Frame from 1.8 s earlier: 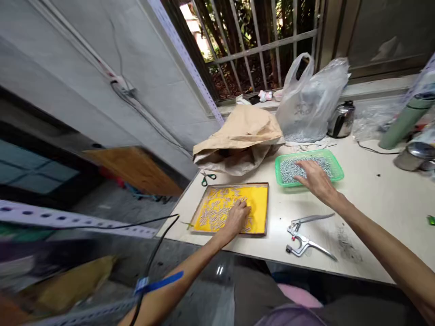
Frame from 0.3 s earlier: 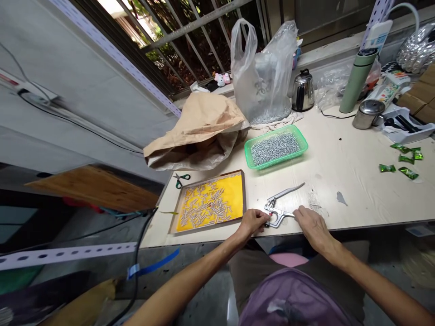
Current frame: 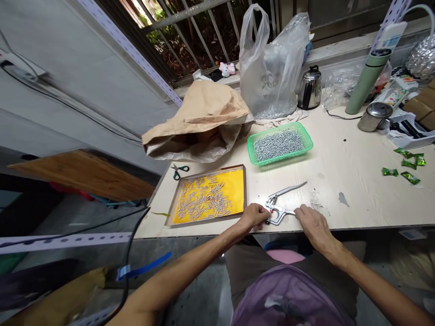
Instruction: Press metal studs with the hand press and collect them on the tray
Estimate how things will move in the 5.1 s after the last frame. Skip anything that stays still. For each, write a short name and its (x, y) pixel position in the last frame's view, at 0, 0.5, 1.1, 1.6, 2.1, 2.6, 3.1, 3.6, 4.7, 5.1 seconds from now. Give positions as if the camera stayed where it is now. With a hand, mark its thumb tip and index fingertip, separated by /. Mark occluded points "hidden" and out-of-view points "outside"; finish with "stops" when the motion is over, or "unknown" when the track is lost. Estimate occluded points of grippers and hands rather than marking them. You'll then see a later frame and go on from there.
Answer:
silver hand press pliers: (280, 208) (279, 208) (280, 208) (280, 209) (280, 210) (283, 209) (291, 204) (291, 202) (281, 200) (276, 200)
left hand: (271, 214)/(267, 220) (273, 214)/(267, 218) (274, 216)/(270, 219) (273, 217)/(270, 219) (274, 216)/(269, 220) (276, 214)/(277, 204) (293, 221)/(291, 196) (292, 210)/(287, 200) (296, 218)/(296, 210) (230, 184)/(234, 185)
right hand: (304, 214)/(298, 219) (303, 215)/(298, 219) (302, 216)/(297, 217) (296, 218)/(291, 188) (297, 215)/(292, 194) (302, 213)/(293, 199) (303, 213)/(291, 193) (301, 200)/(291, 196) (256, 210)/(260, 213) (265, 143)/(270, 140)

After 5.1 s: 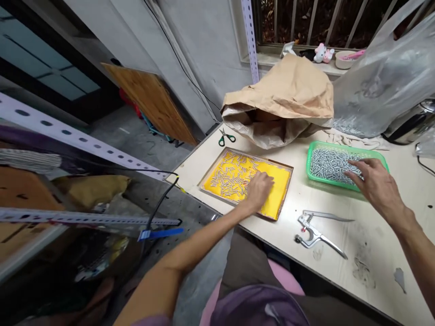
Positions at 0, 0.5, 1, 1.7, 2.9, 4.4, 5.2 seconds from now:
silver hand press pliers: (314, 230) (315, 231) (313, 230) (315, 229) (317, 233) (315, 233) (314, 239)
left hand: (273, 183)/(273, 185) (259, 175)/(260, 180) (308, 233)/(299, 231) (300, 234)/(296, 235) (300, 237)/(294, 240) (339, 274)/(341, 251) (259, 197)/(260, 200)
right hand: (346, 168)/(346, 164) (340, 246)/(333, 238) (339, 252)/(329, 247) (344, 260)/(330, 250) (328, 245)/(333, 228) (339, 215)/(336, 215) (331, 177)/(326, 175)

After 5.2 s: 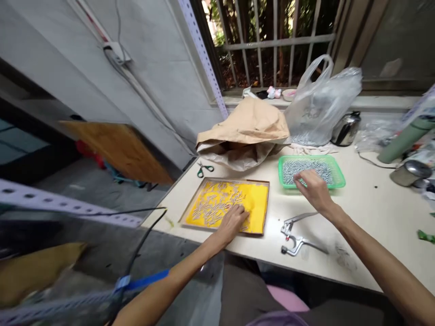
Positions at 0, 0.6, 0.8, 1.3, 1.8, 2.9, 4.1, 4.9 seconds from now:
silver hand press pliers: (296, 236) (300, 233) (300, 233) (301, 235) (301, 235) (313, 232) (304, 229) (300, 233)
small metal stud: hidden (254, 213) (283, 231) (285, 242) (286, 243) hidden hidden hidden
left hand: (245, 215)/(247, 218) (255, 212)/(255, 215) (279, 232)/(280, 234) (287, 241)/(285, 244) (289, 244)/(284, 246) (312, 243)/(314, 221) (325, 274)/(321, 266) (251, 217)/(251, 223)
right hand: (296, 180)/(293, 179) (318, 240)/(310, 234) (318, 245)/(311, 241) (325, 249)/(314, 245) (316, 250)/(311, 229) (315, 243)/(311, 221) (288, 231)/(288, 234) (315, 205)/(308, 198)

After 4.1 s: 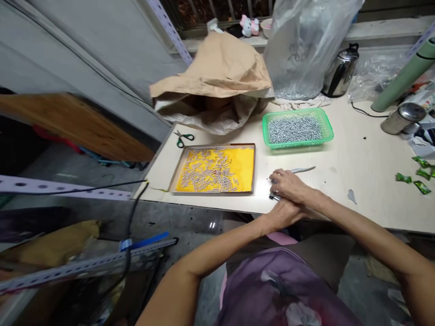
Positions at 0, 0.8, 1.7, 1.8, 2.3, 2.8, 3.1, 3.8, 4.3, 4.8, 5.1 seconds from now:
silver hand press pliers: (288, 184) (284, 187) (293, 189) (293, 189) (292, 188) (293, 188) (293, 188) (305, 185) (304, 182) (290, 186) (286, 186)
left hand: (307, 217)/(305, 212) (238, 179)/(239, 184) (286, 195)/(278, 197) (286, 196)/(278, 198) (287, 197)/(279, 199) (287, 197)/(278, 200) (290, 197)/(277, 199) (300, 196)/(303, 180) (304, 184)/(301, 184) (308, 206)/(311, 192) (312, 215)/(313, 197)
right hand: (275, 188)/(276, 190) (298, 160)/(292, 154) (310, 195)/(306, 200) (311, 196)/(306, 200) (307, 200)/(305, 171) (309, 198)/(302, 168) (309, 196)/(304, 175) (311, 192)/(307, 181) (308, 184)/(308, 185) (309, 184)/(306, 176) (299, 172)/(297, 174)

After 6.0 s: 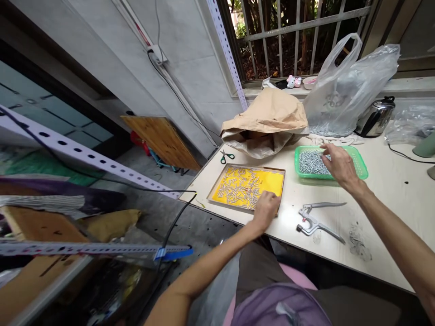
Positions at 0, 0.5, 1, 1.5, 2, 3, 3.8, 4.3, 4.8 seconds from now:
silver hand press pliers: (314, 221) (313, 219) (312, 220) (313, 222) (314, 222) (328, 223) (314, 216) stops
left hand: (278, 201)/(281, 201) (261, 194)/(260, 198) (303, 222)/(300, 227) (304, 226)/(298, 228) (304, 229)/(300, 229) (323, 230)/(330, 217) (334, 245)/(338, 233) (334, 264)/(334, 252) (261, 202)/(259, 203)
right hand: (322, 155)/(319, 148) (328, 224)/(320, 217) (337, 237)/(324, 231) (336, 236)/(325, 234) (328, 239)/(329, 203) (329, 235)/(332, 216) (342, 212)/(339, 212) (298, 217)/(300, 221) (318, 167)/(315, 158)

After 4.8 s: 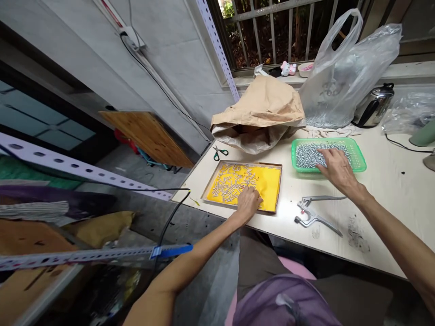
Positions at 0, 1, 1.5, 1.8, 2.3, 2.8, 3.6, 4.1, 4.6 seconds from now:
silver hand press pliers: (312, 214) (318, 217) (318, 217) (318, 216) (317, 215) (319, 216) (329, 215) (312, 214) (312, 217)
left hand: (259, 198)/(257, 200) (308, 220)/(300, 221) (305, 222)/(300, 222) (304, 222)/(300, 222) (308, 224)/(299, 223) (309, 217)/(306, 215) (323, 219)/(326, 214) (336, 244)/(339, 230) (271, 226)/(278, 219)
right hand: (317, 161)/(314, 151) (332, 227)/(331, 232) (331, 228)/(330, 231) (326, 232)/(329, 201) (327, 225)/(327, 205) (328, 222)/(331, 213) (329, 222)/(330, 214) (328, 200)/(325, 202) (291, 202)/(290, 204)

